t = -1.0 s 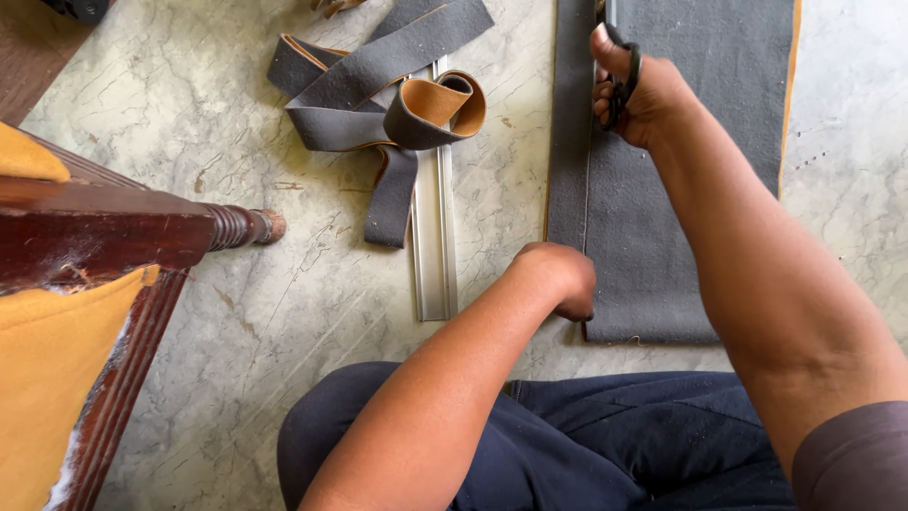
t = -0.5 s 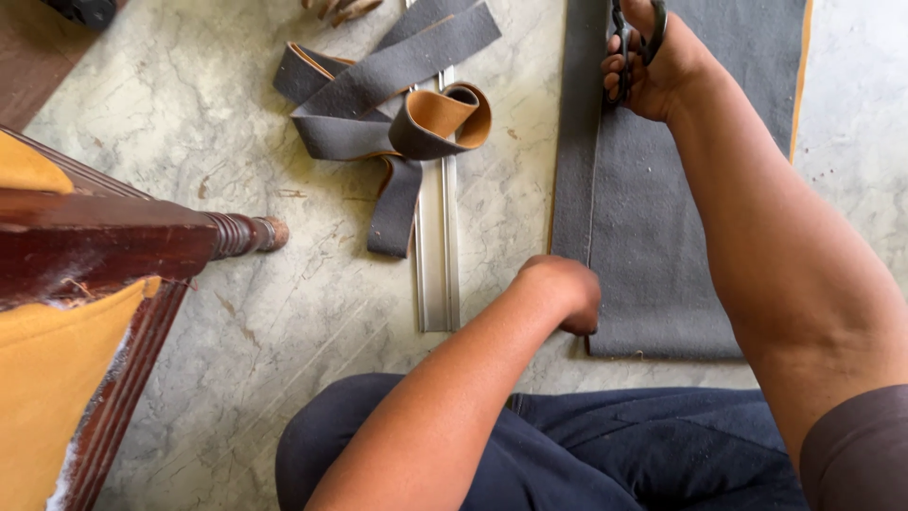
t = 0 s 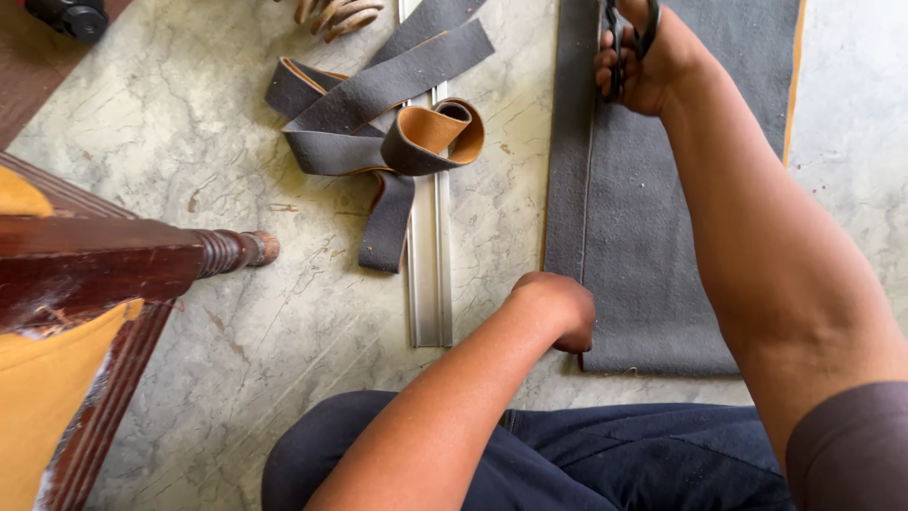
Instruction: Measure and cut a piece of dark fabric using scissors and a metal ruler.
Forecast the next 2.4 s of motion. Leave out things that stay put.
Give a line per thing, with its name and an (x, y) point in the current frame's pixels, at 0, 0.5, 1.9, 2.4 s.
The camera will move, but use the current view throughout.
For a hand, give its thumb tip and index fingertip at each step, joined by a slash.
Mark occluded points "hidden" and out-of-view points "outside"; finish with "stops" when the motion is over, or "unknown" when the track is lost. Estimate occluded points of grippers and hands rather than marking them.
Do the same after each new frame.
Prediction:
black scissors: (620, 31) (620, 22) outside (890, 297)
long straight dark fabric strip: (570, 156) (568, 154) (567, 152) (581, 129)
left hand: (571, 338)/(562, 334) (577, 342)/(563, 332) (570, 345)/(564, 339) (567, 291)/(559, 273)
right hand: outside/(618, 40) outside/(610, 19) outside (830, 318)/(826, 337)

